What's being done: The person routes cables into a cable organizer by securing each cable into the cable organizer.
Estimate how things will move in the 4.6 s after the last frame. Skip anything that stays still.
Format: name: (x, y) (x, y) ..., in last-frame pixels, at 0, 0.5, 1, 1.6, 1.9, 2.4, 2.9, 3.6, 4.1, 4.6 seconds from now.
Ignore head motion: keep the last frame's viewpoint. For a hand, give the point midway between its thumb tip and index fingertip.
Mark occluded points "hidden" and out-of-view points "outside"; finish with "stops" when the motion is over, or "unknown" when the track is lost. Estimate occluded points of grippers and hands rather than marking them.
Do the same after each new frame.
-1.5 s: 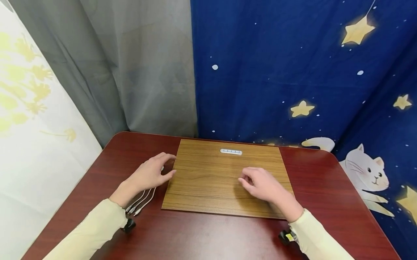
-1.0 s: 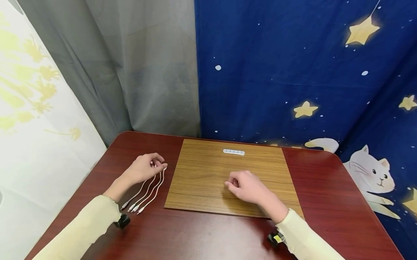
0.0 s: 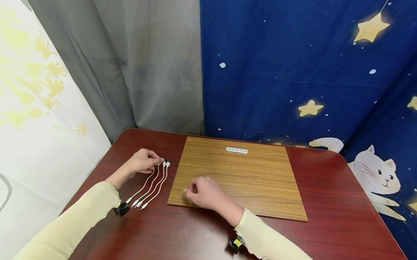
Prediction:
right hand: (184, 194) (166, 203) (153, 205) (145, 208) (141, 210) (140, 210) (141, 209) (142, 213) (145, 211) (149, 207)

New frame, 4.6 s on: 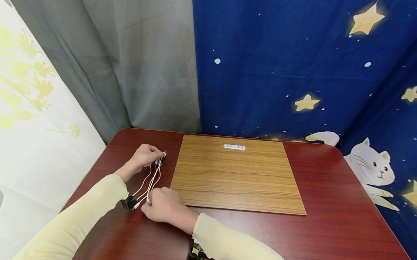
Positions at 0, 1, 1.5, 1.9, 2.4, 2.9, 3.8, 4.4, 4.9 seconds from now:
short white USB cable: (155, 182) (164, 173) (168, 171) (172, 170) (174, 170) (176, 170) (182, 169) (185, 168) (190, 166)
left hand: (158, 157) (159, 149) (163, 148) (166, 146) (168, 146) (169, 146) (176, 145) (180, 144) (183, 142)
right hand: (147, 208) (163, 202) (170, 200) (174, 200) (177, 200) (180, 200) (184, 199) (188, 198) (192, 197)

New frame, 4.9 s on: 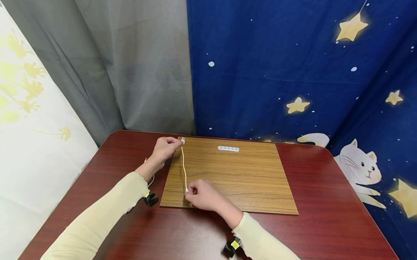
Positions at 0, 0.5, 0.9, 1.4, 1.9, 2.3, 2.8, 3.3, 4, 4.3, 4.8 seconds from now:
short white USB cable: (184, 168) (186, 167) (188, 167) (191, 166) (192, 166) (195, 165) (197, 164) (200, 162) (202, 161) (204, 160) (206, 160)
left hand: (178, 144) (181, 144) (182, 144) (186, 144) (188, 144) (190, 143) (193, 142) (197, 141) (200, 140) (202, 139) (204, 139)
right hand: (187, 198) (189, 198) (190, 198) (192, 198) (193, 199) (195, 198) (196, 195) (197, 193) (200, 191) stops

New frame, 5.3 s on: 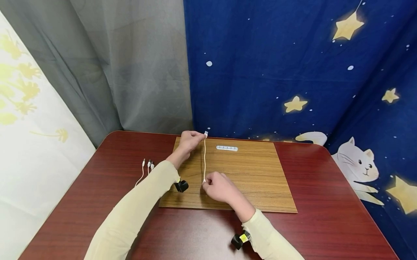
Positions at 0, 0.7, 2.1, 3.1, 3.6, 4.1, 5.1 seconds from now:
short white USB cable: (205, 159) (208, 158) (208, 158) (212, 158) (215, 159) (217, 159) (220, 159)
left hand: (201, 137) (204, 137) (203, 139) (208, 140) (210, 141) (213, 143) (216, 143)
right hand: (203, 187) (206, 185) (207, 184) (211, 184) (213, 182) (216, 182) (218, 180)

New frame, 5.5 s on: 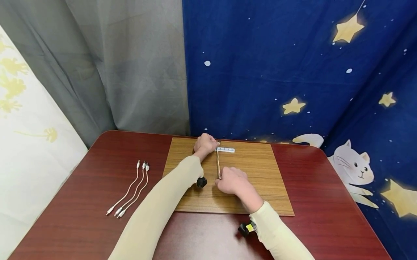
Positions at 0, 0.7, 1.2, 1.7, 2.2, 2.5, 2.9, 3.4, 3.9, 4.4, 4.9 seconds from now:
left hand: (214, 145) (214, 145) (213, 145) (213, 144) (206, 141) (203, 142) (199, 144) (192, 147) (184, 151) (171, 153) (160, 154)
right hand: (216, 182) (214, 184) (211, 185) (206, 186) (205, 183) (205, 182) (203, 182) (199, 183) (193, 184) (188, 184) (181, 186)

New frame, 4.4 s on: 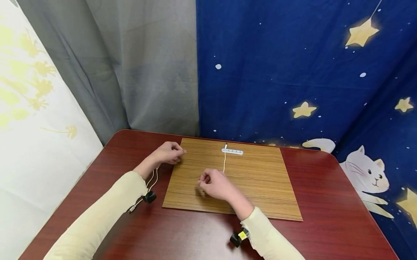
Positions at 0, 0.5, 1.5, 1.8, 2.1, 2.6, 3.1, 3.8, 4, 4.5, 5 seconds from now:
short white USB cable: (152, 186) (152, 186) (152, 186) (152, 186) (152, 186) (152, 186) (152, 186) (152, 186) (138, 186) (139, 187) (132, 187)
left hand: (180, 153) (170, 153) (158, 158) (156, 160) (155, 161) (153, 162) (152, 165) stops
right hand: (196, 183) (189, 185) (173, 193) (168, 195) (162, 197) (157, 202) (145, 205) (129, 214) (128, 214) (134, 214) (134, 216)

